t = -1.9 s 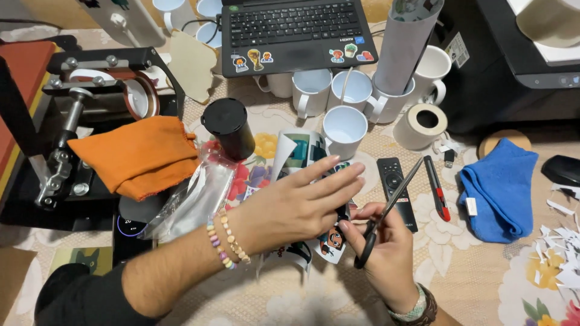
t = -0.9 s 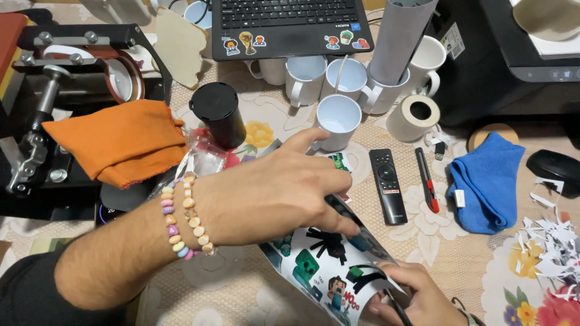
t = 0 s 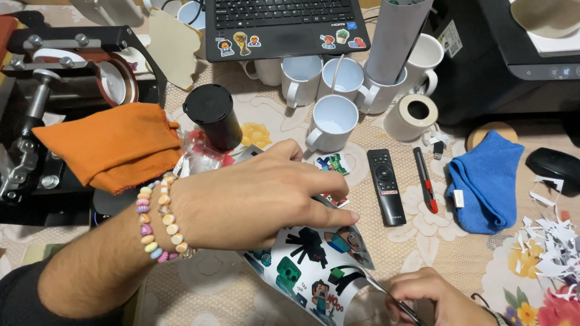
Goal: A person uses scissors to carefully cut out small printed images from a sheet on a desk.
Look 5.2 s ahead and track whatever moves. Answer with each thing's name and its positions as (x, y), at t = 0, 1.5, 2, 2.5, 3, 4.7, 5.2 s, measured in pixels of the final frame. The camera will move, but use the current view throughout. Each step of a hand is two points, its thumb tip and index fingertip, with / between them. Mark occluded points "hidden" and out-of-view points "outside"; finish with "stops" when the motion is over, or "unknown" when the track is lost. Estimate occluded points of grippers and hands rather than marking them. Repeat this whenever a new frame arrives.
black-handled scissors: (391, 300) (376, 316) (376, 321) hidden hidden hidden hidden
printed Minecraft image sheet: (313, 255) (314, 280) (317, 284) (318, 289) (319, 296) (300, 276) (293, 278)
left hand: (285, 218)/(351, 218) (315, 236)/(353, 245) (316, 241)/(367, 256) (306, 246)/(380, 261) (312, 251)/(380, 274) (282, 228)/(362, 239) (288, 233)/(355, 246)
right hand: outside/(403, 316) outside/(359, 294) outside outside/(366, 306) outside/(387, 323) unknown

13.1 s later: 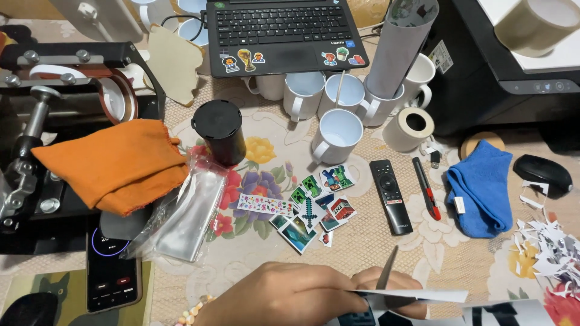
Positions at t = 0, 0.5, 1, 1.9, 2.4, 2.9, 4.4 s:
black-handled scissors: hidden (390, 299) (391, 303) (377, 314) (371, 298) hidden (412, 258)
printed Minecraft image sheet: (399, 310) outside outside outside outside (353, 319) (317, 291)
left hand: (350, 321)/(362, 311) outside/(376, 322) outside outside outside/(359, 320) (332, 322)/(355, 306) (280, 285)/(325, 222)

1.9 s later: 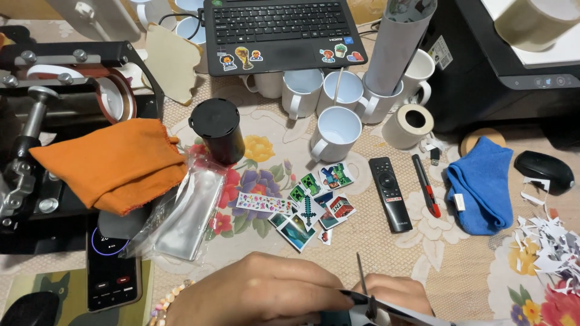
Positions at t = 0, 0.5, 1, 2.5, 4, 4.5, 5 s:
black-handled scissors: (367, 297) (365, 286) hidden (402, 245) (349, 305) (344, 297) (341, 294)
printed Minecraft image sheet: (367, 313) (364, 305) (339, 296) (309, 276) (286, 299) (285, 308) (283, 305)
left hand: (315, 323)/(349, 306) (318, 310)/(344, 297) (318, 298)/(341, 285) (271, 266)/(313, 208) (235, 273)/(322, 222) (234, 286)/(326, 238) (239, 290)/(322, 240)
right hand: (365, 308)/(359, 317) (369, 289)/(360, 296) unknown

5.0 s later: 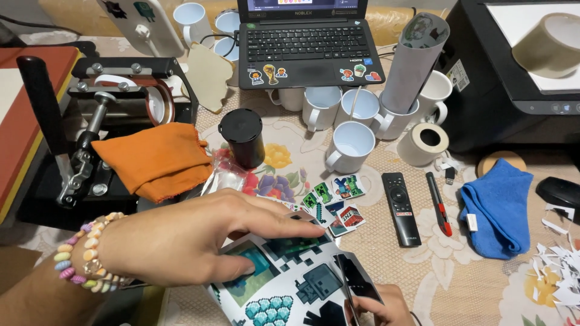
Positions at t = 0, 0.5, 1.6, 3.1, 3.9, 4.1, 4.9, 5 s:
black-handled scissors: (348, 297) (348, 300) (353, 304) (335, 294) stops
printed Minecraft image sheet: (292, 283) (292, 287) (272, 295) (212, 276) (265, 273) (268, 271) (275, 279) (275, 280)
left hand: (256, 267)/(329, 231) (250, 267)/(330, 242) (225, 260)/(309, 242) (186, 251)/(237, 230) (235, 250)/(291, 235) (238, 250)/(293, 234) (250, 256)/(285, 244) (250, 257)/(287, 245)
right hand: (349, 324)/(348, 317) (339, 318)/outside outside outside/(337, 325) (316, 324)/(332, 324) (315, 322)/(334, 324) (318, 313)/(347, 315) (322, 310)/(346, 312)

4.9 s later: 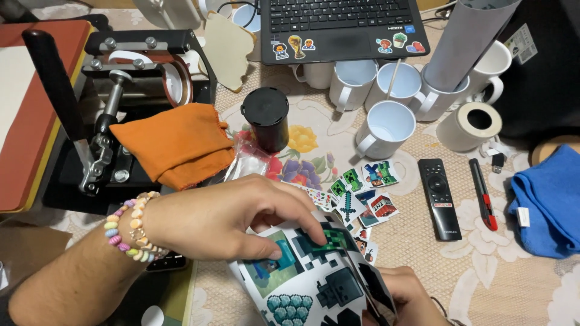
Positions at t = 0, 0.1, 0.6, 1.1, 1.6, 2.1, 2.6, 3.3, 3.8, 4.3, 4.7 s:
black-handled scissors: (367, 292) (366, 290) (366, 285) (364, 278) (361, 262) hidden hidden (462, 318) (409, 243) (438, 211) (421, 208)
printed Minecraft image sheet: (313, 283) (313, 283) (314, 283) (316, 285) (329, 287) (337, 287) (357, 285) (325, 314) (333, 272) (354, 224) (358, 213)
left hand: (283, 255)/(323, 243) (283, 256)/(325, 244) (285, 256)/(323, 243) (292, 262)/(324, 249) (295, 273)/(320, 255) (307, 278)/(324, 248) (318, 274)/(331, 236) (272, 266)/(368, 265) (291, 217)/(322, 230) (315, 203)/(343, 187) (316, 207)/(342, 170)
right hand: (352, 310)/(384, 315) (355, 307)/(384, 312) (353, 313)/(399, 309) (360, 306)/(392, 304) (360, 287)/(374, 293) unknown

